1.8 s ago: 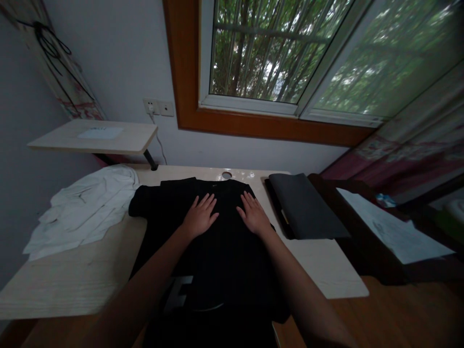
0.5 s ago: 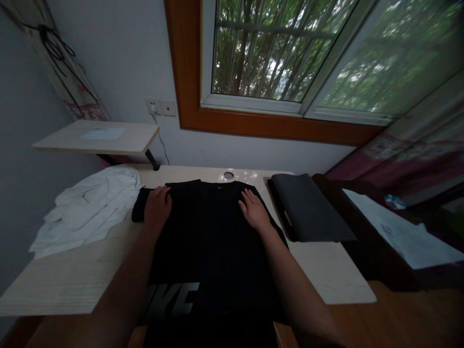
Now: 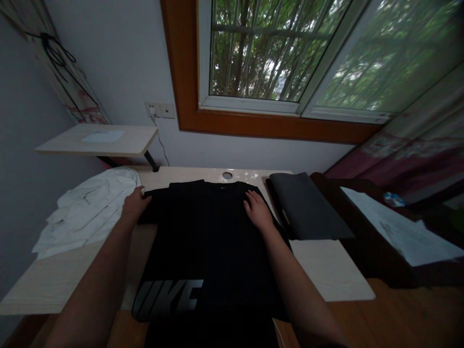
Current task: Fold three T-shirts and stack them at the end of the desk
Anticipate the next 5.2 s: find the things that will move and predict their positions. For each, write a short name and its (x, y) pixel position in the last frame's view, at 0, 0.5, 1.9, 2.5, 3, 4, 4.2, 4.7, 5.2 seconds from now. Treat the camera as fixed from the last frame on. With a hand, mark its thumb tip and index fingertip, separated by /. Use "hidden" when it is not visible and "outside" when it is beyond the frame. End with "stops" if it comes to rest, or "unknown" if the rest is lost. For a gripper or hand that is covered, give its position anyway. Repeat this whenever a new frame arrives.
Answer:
left hand: (150, 196)/(144, 188) (144, 189)/(141, 184) (161, 229)/(166, 223) (157, 229)/(167, 226) (157, 231)/(170, 228) (162, 238)/(176, 231) (161, 238)/(176, 232) (162, 238)/(175, 233) (168, 229)/(178, 224)
right hand: (246, 202)/(246, 193) (246, 202)/(245, 195) (201, 230)/(201, 217) (198, 209)/(195, 204) (188, 190)/(183, 187) (178, 206)/(176, 196) (178, 203)/(177, 190) (183, 201)/(182, 189) (249, 208)/(245, 196)

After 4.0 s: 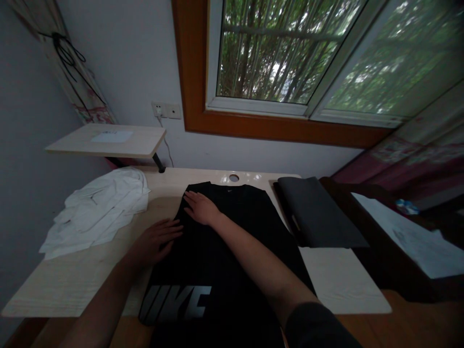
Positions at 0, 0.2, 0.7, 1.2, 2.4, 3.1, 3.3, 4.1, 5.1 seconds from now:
black Nike T-shirt: (222, 251) (222, 251) (221, 251) (226, 253) (219, 245) (217, 241) (216, 244) (214, 241) (218, 240)
left hand: (170, 241)/(184, 234) (169, 242)/(184, 236) (170, 241)/(183, 237) (176, 233)/(186, 227) (200, 207)/(199, 193) (197, 201)/(195, 188) (192, 206)/(189, 192) (194, 202)/(192, 188) (189, 216)/(194, 202)
right hand: (185, 209)/(184, 198) (185, 205)/(184, 192) (190, 204)/(189, 192) (259, 213)/(254, 201) (246, 207)/(247, 194) (240, 198)/(241, 187) (235, 200)/(236, 187) (239, 199)/(241, 187) (246, 197)/(247, 186)

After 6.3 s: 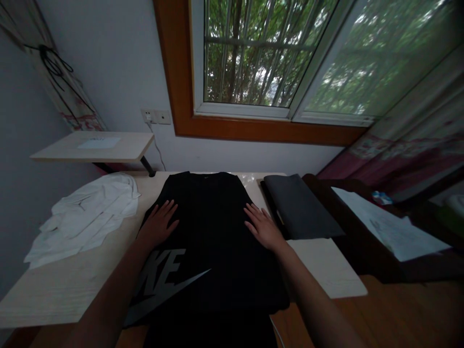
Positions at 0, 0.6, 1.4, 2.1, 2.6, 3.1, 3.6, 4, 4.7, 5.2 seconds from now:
black Nike T-shirt: (205, 242) (206, 242) (208, 242) (206, 240) (205, 234) (205, 232) stops
left hand: (177, 221)/(178, 206) (176, 222)/(178, 207) (173, 221)/(178, 210) (174, 215)/(180, 205) (177, 205)/(181, 195) (174, 208)/(180, 199) (172, 218)/(176, 205) (174, 208)/(179, 197) (171, 210)/(176, 201) (160, 226)/(166, 214)
right hand: (247, 223)/(244, 209) (247, 223)/(244, 209) (248, 223)/(243, 210) (247, 221)/(244, 208) (243, 208)/(240, 196) (242, 204)/(239, 193) (242, 203)/(240, 193) (241, 195)/(240, 187) (246, 197)/(245, 189) (254, 213)/(255, 203)

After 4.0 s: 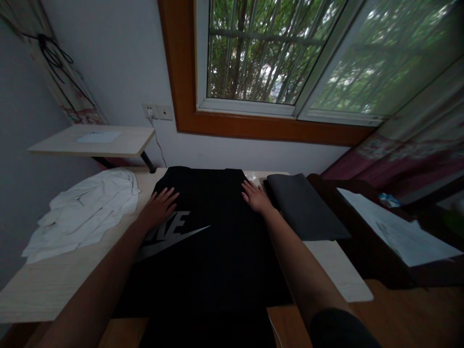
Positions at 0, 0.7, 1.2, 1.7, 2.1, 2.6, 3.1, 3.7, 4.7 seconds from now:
black Nike T-shirt: (205, 227) (205, 228) (204, 229) (204, 233) (205, 238) (205, 238) (184, 240) (183, 240) (186, 244)
left hand: (175, 205)/(180, 194) (171, 207)/(176, 198) (160, 223)/(166, 212) (161, 231)/(167, 215) (161, 240)/(167, 223) (161, 219)/(165, 211) (159, 220)/(165, 212) (160, 220)/(165, 211) (164, 219)/(171, 216)
right hand: (243, 194)/(242, 185) (248, 196)/(247, 187) (257, 213)/(257, 203) (263, 227)/(261, 217) (266, 232)/(265, 220) (261, 222)/(258, 216) (191, 208)/(186, 196) (214, 210)/(209, 209) (222, 246)/(215, 245)

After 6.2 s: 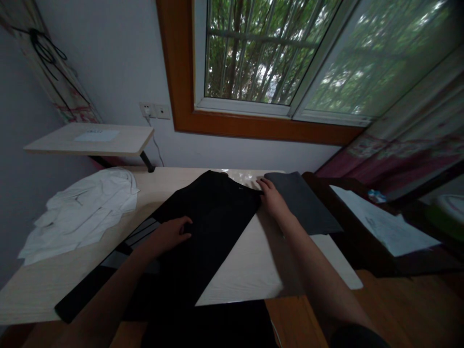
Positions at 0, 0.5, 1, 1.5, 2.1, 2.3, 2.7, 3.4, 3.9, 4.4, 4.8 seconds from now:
black Nike T-shirt: (186, 246) (186, 246) (186, 246) (186, 243) (187, 243) (187, 241) (181, 234) (182, 240) (187, 245) stops
left hand: (189, 234)/(192, 225) (189, 234)/(187, 232) (188, 235)/(184, 235) (212, 214)/(212, 207) (221, 206)/(220, 205) (214, 200)/(212, 199) (186, 188)/(184, 190) (184, 202)/(184, 200) (193, 208)/(191, 207) (193, 206)/(191, 205) (193, 201)/(190, 202)
right hand: (265, 196)/(257, 182) (263, 192)/(255, 187) (264, 181)/(259, 175) (255, 195)/(248, 190) (256, 188)/(251, 186) (251, 181)/(248, 177) (222, 165)/(219, 159) (224, 203)/(225, 201) (231, 195)/(227, 194) (225, 187)/(224, 186) (224, 180)/(225, 180)

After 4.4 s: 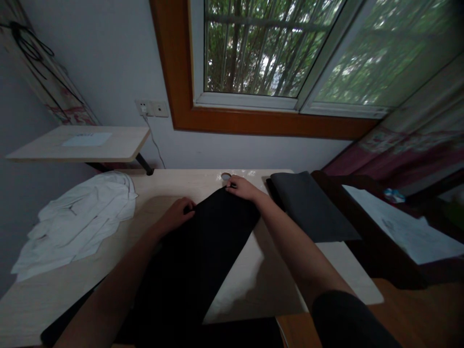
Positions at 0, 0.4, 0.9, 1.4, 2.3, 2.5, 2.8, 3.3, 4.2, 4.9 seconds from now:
black Nike T-shirt: (188, 256) (187, 254) (187, 254) (189, 251) (189, 251) (190, 251) (189, 251) (190, 251) (199, 245) (207, 245)
left hand: (194, 213)/(191, 212) (194, 208)/(191, 208) (193, 207)/(190, 207) (193, 203)/(191, 203) (192, 203)/(190, 203) (191, 202)/(189, 203) (190, 202)/(192, 199) (191, 207)/(197, 201) stops
right hand: (228, 190)/(227, 190) (227, 183)/(228, 182) (228, 183)/(229, 178) (240, 180)/(239, 175) (225, 178)/(222, 177) (223, 179)/(221, 178) (226, 180)/(225, 178) (244, 200)/(242, 195) (233, 217)/(230, 207) (229, 192)/(226, 184)

